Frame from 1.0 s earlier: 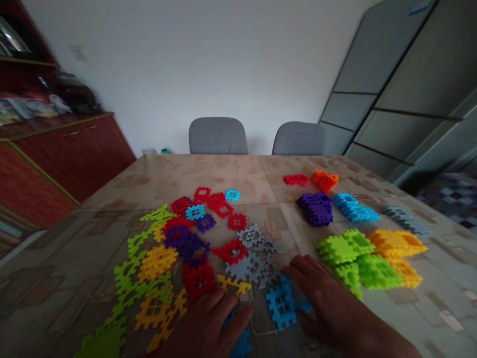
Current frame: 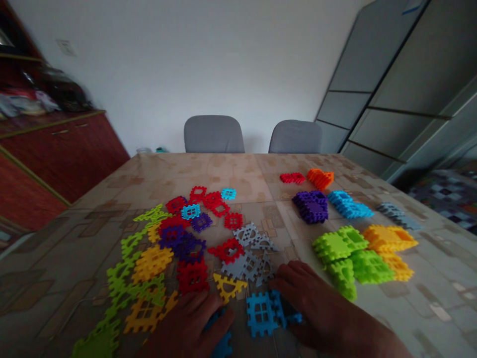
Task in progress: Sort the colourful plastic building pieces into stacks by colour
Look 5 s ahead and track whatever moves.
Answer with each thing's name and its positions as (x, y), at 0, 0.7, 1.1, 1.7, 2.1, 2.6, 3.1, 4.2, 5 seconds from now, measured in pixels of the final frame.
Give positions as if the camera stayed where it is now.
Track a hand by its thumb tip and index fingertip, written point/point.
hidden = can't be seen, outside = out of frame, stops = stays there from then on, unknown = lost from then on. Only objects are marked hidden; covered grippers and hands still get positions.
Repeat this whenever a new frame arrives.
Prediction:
light blue square window piece: (191, 212) (191, 212) (191, 212) (193, 210) (193, 208) (203, 250) (204, 258) (208, 267) (230, 298)
light blue square window piece: (228, 194) (228, 194) (228, 194) (228, 194) (226, 198) (245, 253) (250, 323) (248, 328) hidden
light blue square window piece: (261, 313) (260, 323) (245, 317) (245, 317) (245, 317) (245, 317) hidden hidden hidden
light blue solid square piece: (220, 335) (218, 341) (217, 345) stops
left hand: (228, 354)/(240, 317) (248, 335)/(261, 318) (217, 265)/(238, 249) (199, 215)/(199, 203) (192, 217)/(201, 192) (197, 260)/(209, 224) (203, 267)/(203, 246) (206, 280)/(214, 254) (234, 321)/(230, 274)
right hand: (299, 325)/(272, 299) (287, 298)/(277, 280) (285, 275)/(271, 261) (231, 206)/(231, 198) (224, 201)/(224, 192) (251, 268)/(232, 228) (260, 356)/(229, 291) outside/(239, 313) (240, 322)/(245, 321)

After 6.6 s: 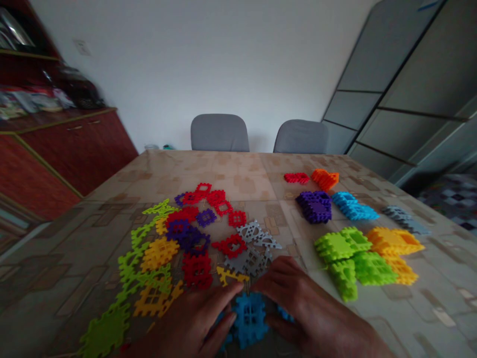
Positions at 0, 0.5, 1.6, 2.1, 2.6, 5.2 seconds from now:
light blue square window piece: (250, 317) (248, 319) (251, 317) (251, 317) (251, 317) (288, 238)
light blue arch frame piece: (285, 313) (285, 313) (285, 313) (285, 313) (295, 306) (357, 187)
left hand: (226, 310)/(245, 289) outside/(233, 292) (205, 342)/(230, 290) unknown
right hand: (268, 325)/(246, 305) (253, 357)/(233, 284) (263, 340)/(230, 280) (249, 318)/(229, 282) (268, 316)/(255, 284) (353, 195)/(343, 178)

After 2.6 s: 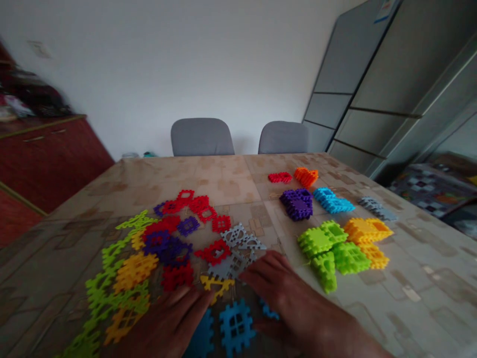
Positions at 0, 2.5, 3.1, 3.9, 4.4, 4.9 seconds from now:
light blue square window piece: (237, 326) (269, 239) (279, 218) (275, 222) (322, 191) hidden
light blue arch frame piece: (270, 308) (331, 183) (328, 188) (324, 189) (333, 185) hidden
left hand: outside/(210, 298) (248, 249)/(273, 217) (264, 226)/(280, 202) (260, 230)/(277, 204) (316, 200)/(323, 180) (347, 203)/(344, 194)
right hand: (251, 321)/(238, 289) (331, 190)/(321, 175) (330, 197)/(316, 180) (317, 193)/(321, 189) (350, 185)/(347, 187) (357, 186)/(352, 186)

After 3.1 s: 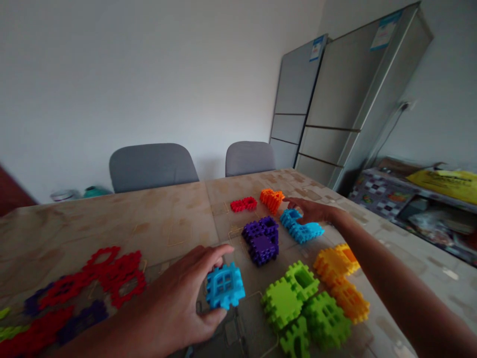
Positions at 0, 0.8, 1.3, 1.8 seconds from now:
light blue square window piece: (224, 285) (219, 293) (281, 227) hidden
left hand: (206, 302)/(229, 254) (201, 308)/(226, 258) (278, 239)/(283, 211) (315, 229)/(311, 217)
right hand: (299, 221)/(283, 202) (285, 218)/(289, 212) (314, 207)/(312, 209) (322, 206)/(318, 206)

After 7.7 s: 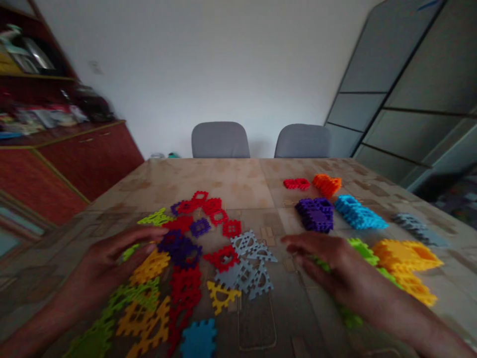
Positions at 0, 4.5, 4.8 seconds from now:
light blue solid square piece: (198, 339) (356, 208) (358, 208)
right hand: (301, 258)/(283, 253) (348, 212)/(351, 204) (353, 213)/(356, 205)

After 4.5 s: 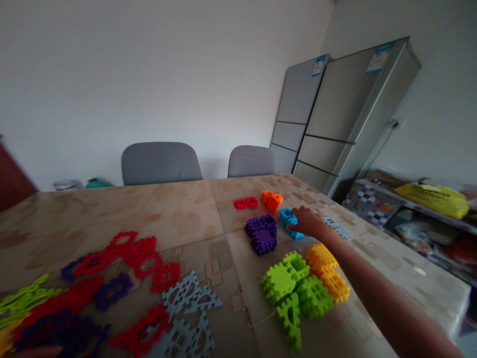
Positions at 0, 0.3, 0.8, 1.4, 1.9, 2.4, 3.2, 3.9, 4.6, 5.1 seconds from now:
right hand: (289, 225)/(291, 217) (292, 225)/(294, 217) (291, 221)/(291, 210) outside outside outside outside outside outside/(155, 357) outside/(150, 350)

